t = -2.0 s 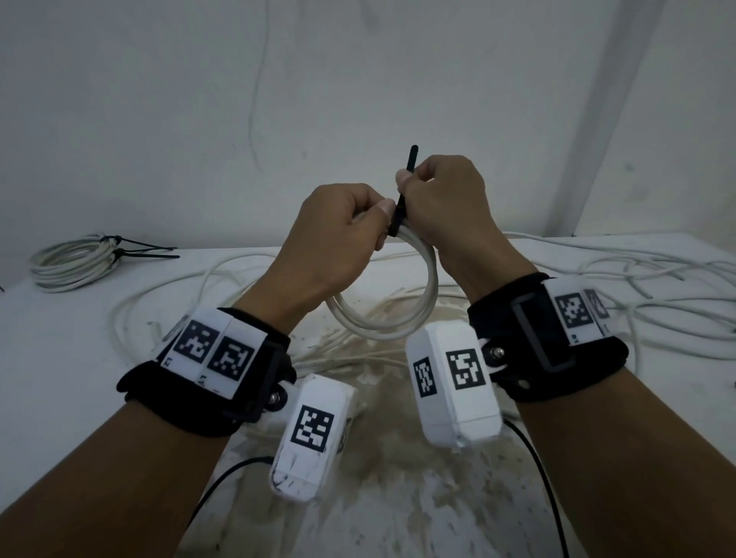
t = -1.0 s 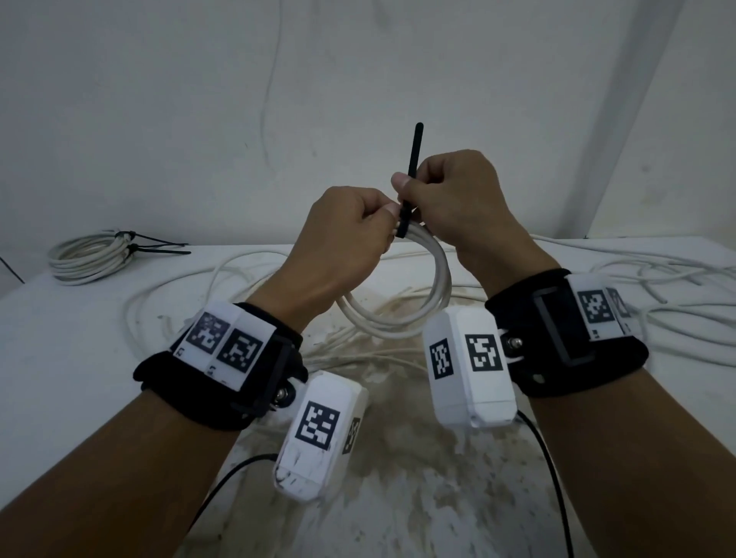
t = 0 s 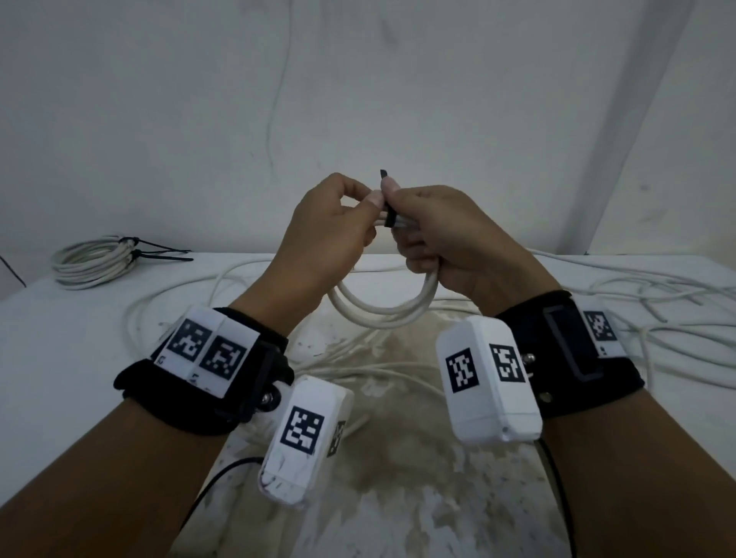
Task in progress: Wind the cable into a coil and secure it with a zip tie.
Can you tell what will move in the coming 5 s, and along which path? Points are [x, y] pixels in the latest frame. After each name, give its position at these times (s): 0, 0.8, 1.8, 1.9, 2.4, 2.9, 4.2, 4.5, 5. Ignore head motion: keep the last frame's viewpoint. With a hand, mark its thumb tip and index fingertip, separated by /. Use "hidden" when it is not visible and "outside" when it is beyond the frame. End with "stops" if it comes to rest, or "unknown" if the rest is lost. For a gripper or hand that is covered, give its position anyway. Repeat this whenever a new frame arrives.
small white cable coil: [384, 276] [358, 229] [151, 257] [105, 249] [110, 228] [137, 259] [169, 278] stops
black zip tie: [389, 209] [399, 188] [160, 213] [114, 203] [142, 210] hidden [214, 286] stops
white cable: [357, 345] [357, 345] [357, 345] [357, 345] [357, 345] [357, 345] [372, 356] [439, 209] [391, 246]
left hand: [377, 183]/[374, 204] [306, 159]/[350, 196] [183, 202]/[234, 225] [146, 204]/[201, 226] [145, 288]/[156, 297] [145, 319]/[163, 318] [351, 360]/[345, 341] [349, 202]/[364, 224] [379, 265]/[357, 289]
right hand: [382, 181]/[388, 221] [407, 174]/[379, 188] [280, 216]/[275, 232] [244, 210]/[241, 226] [203, 216]/[192, 226] [220, 269]/[231, 266] [442, 361]/[449, 364] [499, 244]/[460, 287] [412, 202]/[403, 206]

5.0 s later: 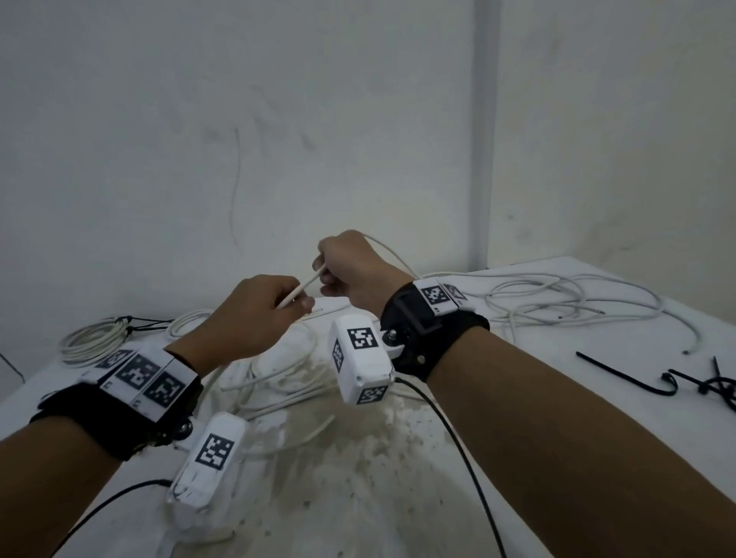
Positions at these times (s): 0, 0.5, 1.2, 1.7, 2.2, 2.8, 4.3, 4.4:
white cable: [308, 283] [305, 262] [305, 280] [318, 212] [313, 187] [313, 293] [389, 267] [400, 272]
left hand: [311, 296]/[301, 314] [298, 283]/[281, 295] [299, 309]/[300, 311] [224, 174]/[223, 233] [240, 219]/[233, 253] [220, 195]/[221, 173] unknown
right hand: [327, 257]/[318, 260] [334, 270]/[341, 303] [298, 281]/[313, 276] [406, 264]/[435, 280] [406, 279]/[390, 278] [412, 254]/[404, 274] [462, 209]/[443, 208] [482, 213]/[463, 217]

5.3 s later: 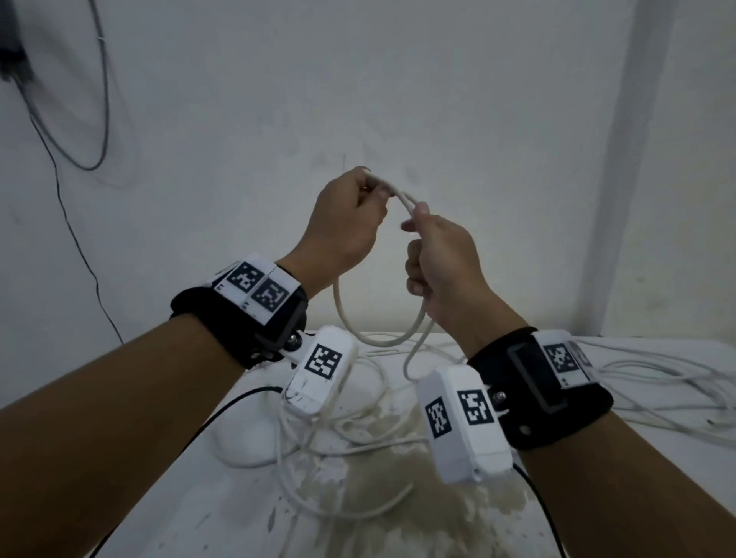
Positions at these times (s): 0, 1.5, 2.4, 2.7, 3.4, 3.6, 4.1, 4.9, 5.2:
white cable: [379, 265] [386, 308] [394, 319] [400, 323] [449, 232] [499, 242] [485, 256] [400, 282] [398, 287]
left hand: [382, 183]/[391, 196] [380, 246]/[383, 264] [395, 255]/[398, 276] [402, 261]/[400, 282] [445, 306]/[485, 363] [413, 279]/[423, 266] [419, 224]/[443, 224] [384, 222]/[401, 241] [399, 224]/[412, 244]
right hand: [425, 203]/[401, 226] [413, 259]/[399, 273] [406, 270]/[400, 295] [407, 267]/[398, 299] [505, 200]/[485, 216] [569, 202]/[536, 223] [548, 234]/[525, 251] [442, 250]/[426, 276] [442, 248]/[426, 279]

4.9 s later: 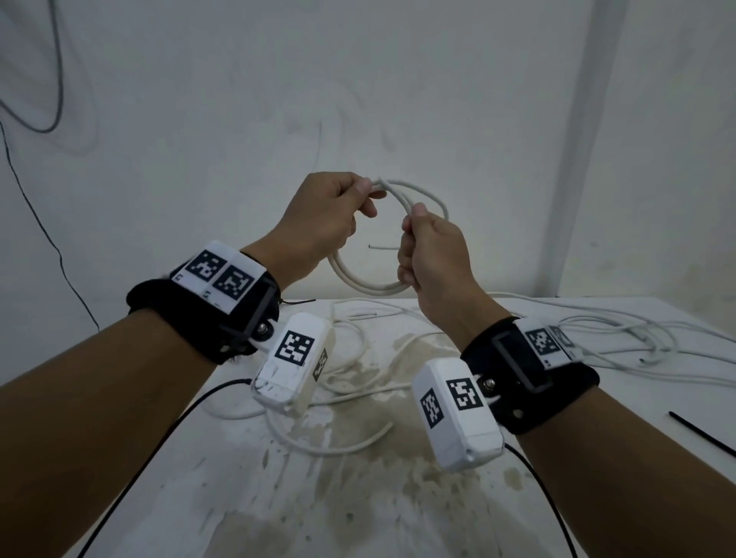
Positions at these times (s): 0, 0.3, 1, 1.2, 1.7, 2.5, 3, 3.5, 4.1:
white cable: [379, 238] [378, 243] [365, 253] [366, 254] [370, 260] [379, 276] [414, 226] [401, 236] [419, 241]
left hand: [364, 180]/[380, 200] [378, 182]/[391, 203] [375, 174]/[350, 217] [367, 166]/[350, 211] [369, 167]/[349, 220] [372, 185]/[381, 213] [359, 240]/[376, 248] [314, 216]/[333, 219] [301, 221]/[323, 223]
right hand: [419, 207]/[404, 231] [418, 206]/[404, 234] [421, 189]/[423, 205] [402, 199]/[414, 227] [402, 215]/[380, 227] [407, 211]/[403, 239] [476, 208]/[453, 224] [461, 222]/[439, 239] [478, 215]/[458, 237]

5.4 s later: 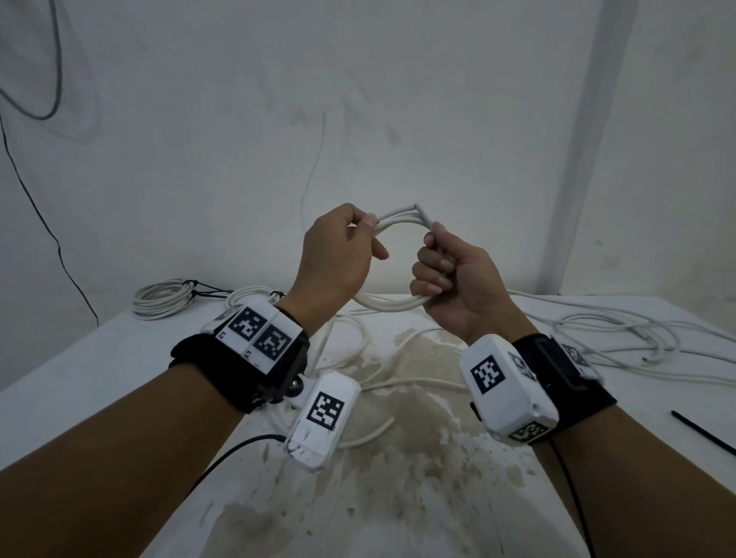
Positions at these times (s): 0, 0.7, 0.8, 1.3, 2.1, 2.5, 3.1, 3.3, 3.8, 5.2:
white cable: [394, 261] [383, 265] [383, 265] [375, 265] [384, 272] [384, 283] [386, 272] [383, 274] [389, 278] [394, 276]
left hand: [368, 213]/[375, 231] [339, 212]/[350, 227] [337, 210]/[347, 225] [315, 213]/[327, 224] [327, 228]/[341, 242] [338, 237]/[349, 252] [350, 220]/[364, 231] [356, 217]/[367, 235] [353, 223]/[370, 243] [348, 225]/[358, 235]
right hand: [432, 225]/[431, 243] [406, 228]/[408, 228] [404, 228]/[409, 224] [427, 225]/[400, 250] [441, 232]/[429, 252] [425, 224]/[417, 252] [423, 238]/[408, 246] [417, 241]/[403, 253] [438, 241]/[419, 247] [453, 243]/[434, 249]

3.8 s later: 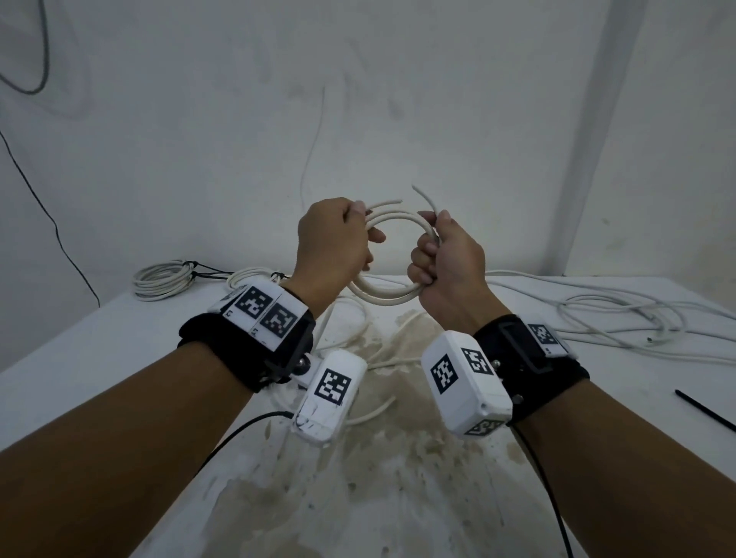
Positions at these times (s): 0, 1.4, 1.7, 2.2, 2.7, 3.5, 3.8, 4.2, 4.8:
white cable: [391, 255] [396, 254] [395, 255] [403, 229] [408, 235] [389, 261] [436, 237] [405, 242] [394, 238]
left hand: [354, 198]/[372, 219] [349, 200]/[359, 211] [345, 201]/[354, 215] [317, 204]/[335, 215] [315, 182]/[337, 195] [366, 149]/[379, 168] [342, 196]/[362, 216] [367, 183]/[383, 201] [385, 182]/[384, 214]
right hand: [442, 217]/[422, 223] [458, 219]/[437, 226] [467, 209]/[445, 220] [457, 216]/[429, 217] [462, 217]/[434, 224] [441, 224]/[426, 248] [492, 225]/[463, 230] [457, 229]/[430, 247] [431, 210]/[421, 215]

